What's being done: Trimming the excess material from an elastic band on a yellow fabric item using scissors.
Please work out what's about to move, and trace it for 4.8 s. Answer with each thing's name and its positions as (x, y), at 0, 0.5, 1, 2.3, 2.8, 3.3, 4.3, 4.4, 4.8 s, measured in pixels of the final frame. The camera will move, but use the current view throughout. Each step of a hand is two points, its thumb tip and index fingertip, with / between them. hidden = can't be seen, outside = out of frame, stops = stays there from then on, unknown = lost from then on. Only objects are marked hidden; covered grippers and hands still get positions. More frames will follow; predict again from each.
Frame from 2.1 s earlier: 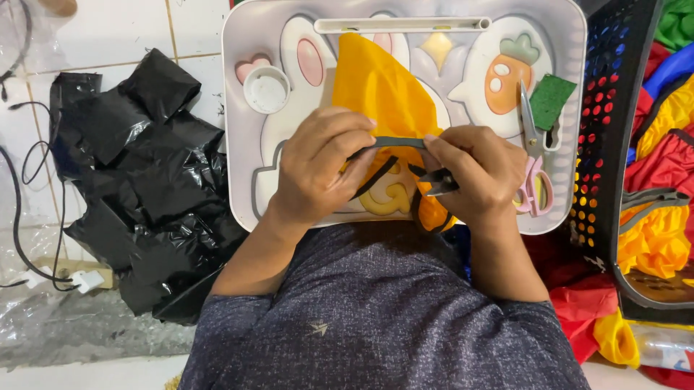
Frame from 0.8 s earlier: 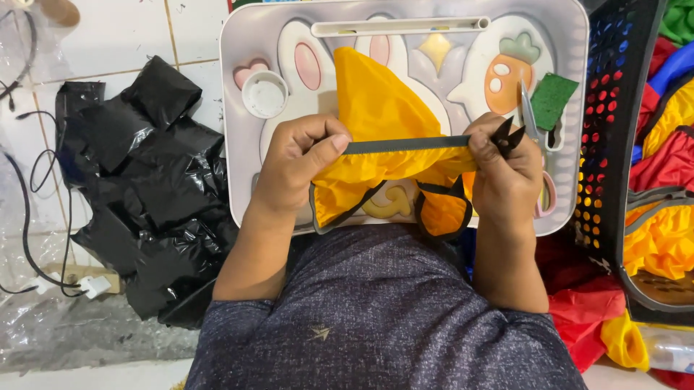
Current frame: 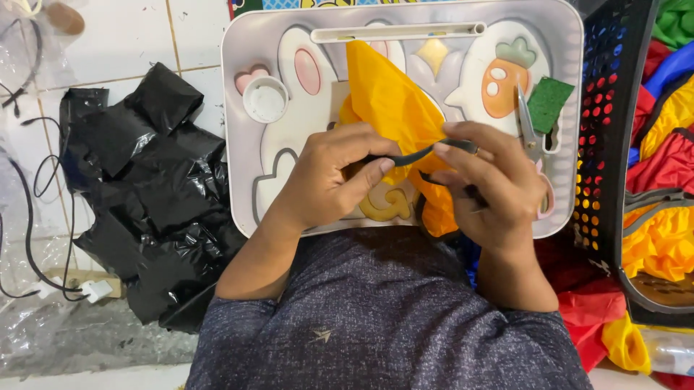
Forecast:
yellow fabric cover with gray elastic trim: (396, 121) (402, 114) (399, 113) (398, 107) (379, 120) (371, 126) (384, 108) stops
small black thread snips: (455, 186) (444, 200) (470, 166) (470, 176) (491, 162) (509, 140) (486, 157) (490, 160) (520, 171)
left hand: (387, 167)/(400, 156) (378, 144)/(376, 151) (364, 132)/(375, 135) (325, 122)/(328, 138) (328, 115)/(320, 103) (317, 121)/(319, 127) (372, 147)/(369, 155) (354, 140)/(349, 152) (355, 150)/(352, 160)
right hand: (447, 166)/(440, 150) (438, 145)/(433, 149) (443, 132)/(437, 129) (462, 117)/(450, 124) (448, 129)/(454, 120) (472, 127)/(465, 123) (431, 145)/(439, 140) (437, 149)/(445, 148) (477, 157)/(482, 160)

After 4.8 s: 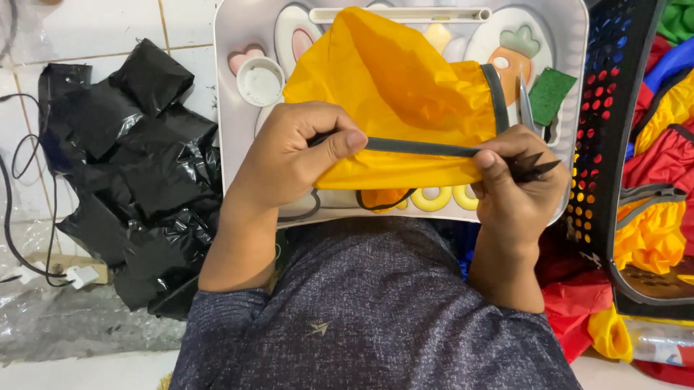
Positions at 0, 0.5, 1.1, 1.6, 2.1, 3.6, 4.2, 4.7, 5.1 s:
yellow fabric cover with gray elastic trim: (393, 103) (394, 103) (402, 101) (396, 103) (396, 118) (396, 115) stops
small black thread snips: (528, 168) (469, 196) (480, 209) (496, 178) (549, 167) (597, 153) (573, 156) (646, 143) (583, 137)
left hand: (363, 141)/(359, 151) (385, 171)/(397, 159) (356, 149)/(342, 165) (370, 133)/(381, 132) (347, 117)/(351, 155) (393, 139)/(403, 134) (387, 132)/(385, 128) (367, 112)/(367, 115) (346, 100)/(349, 99)
right hand: (484, 153)/(489, 155) (429, 162)/(450, 144) (481, 149)/(484, 169) (464, 147)/(461, 144) (515, 142)/(514, 143) (577, 118)/(565, 135) (515, 132)/(523, 143) (625, 129)/(600, 142) (556, 118)/(535, 117)

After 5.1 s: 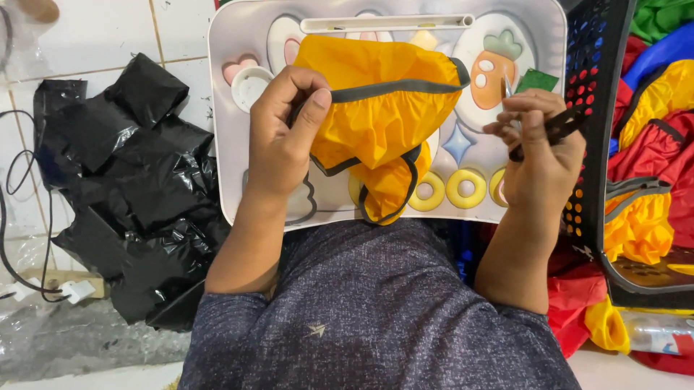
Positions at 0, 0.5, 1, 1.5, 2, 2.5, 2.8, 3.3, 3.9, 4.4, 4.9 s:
yellow fabric cover with gray elastic trim: (380, 108) (381, 105) (380, 105) (365, 112) (369, 122) (369, 123) (374, 118) (357, 109) (365, 114) (364, 113) (359, 108)
small black thread snips: (558, 127) (524, 144) (450, 176) (490, 173) (536, 156) (534, 148) (508, 158) (494, 157) (504, 154) (499, 156) (440, 199)
left hand: (326, 98)/(329, 98) (358, 116)/(362, 115) (336, 109)/(338, 132) (317, 111)/(327, 115) (267, 107)/(272, 129) (286, 113)/(285, 132) (338, 119)/(357, 102) (393, 147)/(404, 148) (362, 145)/(370, 160) (363, 147)/(371, 162) (397, 172)/(397, 158)
right hand: (531, 110)/(513, 110) (483, 103)/(504, 105) (445, 121)/(445, 124) (456, 142)/(455, 139) (494, 142)/(491, 145) (492, 142)/(489, 145) (462, 150)/(462, 151) (445, 146)/(444, 151) (456, 150)/(457, 152) (453, 152)/(454, 154) (402, 166)/(416, 156)

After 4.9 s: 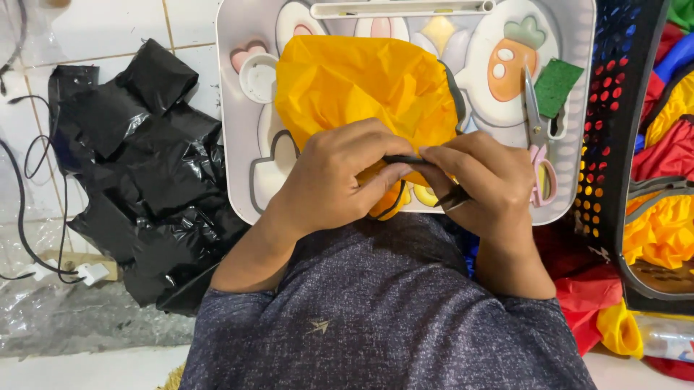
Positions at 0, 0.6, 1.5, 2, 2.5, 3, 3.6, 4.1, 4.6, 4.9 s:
yellow fabric cover with gray elastic trim: (369, 100) (380, 103) (379, 113) (380, 113) (384, 111) (384, 111) (373, 108) (366, 104) (361, 111) (362, 109)
small black thread snips: (452, 197) (478, 218) (514, 164) (514, 162) (549, 224) (513, 207) (473, 189) (496, 133) stops
left hand: (406, 169)/(407, 155) (356, 158)/(345, 173) (352, 130)/(357, 141) (359, 126)/(374, 139) (374, 131)/(379, 142) (376, 129)/(383, 134) (400, 157)/(405, 158) (432, 369)/(405, 367) (440, 314)/(438, 301) (416, 300)/(412, 286)
right hand: (413, 162)/(429, 152) (468, 154)/(474, 177) (458, 150)/(461, 148) (463, 139)/(462, 138) (505, 173)/(517, 170) (532, 321)/(557, 332) (417, 173)/(426, 135) (439, 127)/(433, 116) (440, 132)/(434, 124) (443, 132)/(436, 121)

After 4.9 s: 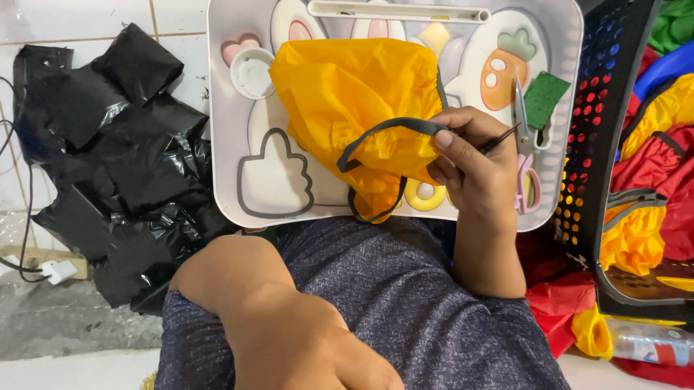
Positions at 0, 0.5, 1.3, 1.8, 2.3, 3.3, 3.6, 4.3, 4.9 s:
small black thread snips: (494, 142) (499, 150) (510, 156) (499, 156) (499, 156) (434, 151) (429, 150) (467, 158) (425, 159)
left hand: (425, 301)/(430, 286) (404, 218)/(408, 197) (364, 110)/(357, 155) (393, 160)/(384, 164) (400, 156)/(395, 153) (394, 169)/(389, 166) (395, 168)/(390, 167) (396, 158)/(405, 163) (394, 160)/(403, 159)
right hand: (443, 137)/(435, 127) (446, 143)/(442, 131) (456, 143)/(454, 142) (441, 150)/(441, 143) (519, 154)/(503, 115) (425, 158)/(439, 133) (428, 154)/(433, 139) (430, 144)/(430, 138) (417, 161)/(427, 138)

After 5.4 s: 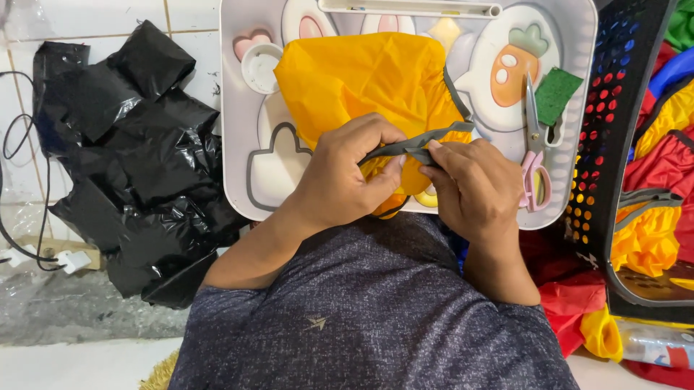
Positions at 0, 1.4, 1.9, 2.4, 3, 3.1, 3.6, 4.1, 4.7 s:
small black thread snips: (424, 156) (471, 139) (480, 136) (481, 136) (467, 159) (463, 175) (455, 212) (464, 215) (497, 142)
left hand: (400, 158)/(407, 154) (387, 138)/(392, 140) (359, 124)/(360, 158) (365, 164)/(366, 164) (380, 154)/(389, 148) (383, 150)/(396, 151) (361, 155)/(364, 172) (359, 157)/(359, 177) (378, 125)/(388, 131)
right hand: (423, 158)/(429, 141) (440, 142)/(443, 147) (459, 136)/(449, 142) (461, 139)/(453, 147) (427, 159)/(441, 142) (413, 162)/(429, 148) (456, 152)/(453, 168) (462, 155)/(462, 170) (454, 124)/(462, 117)

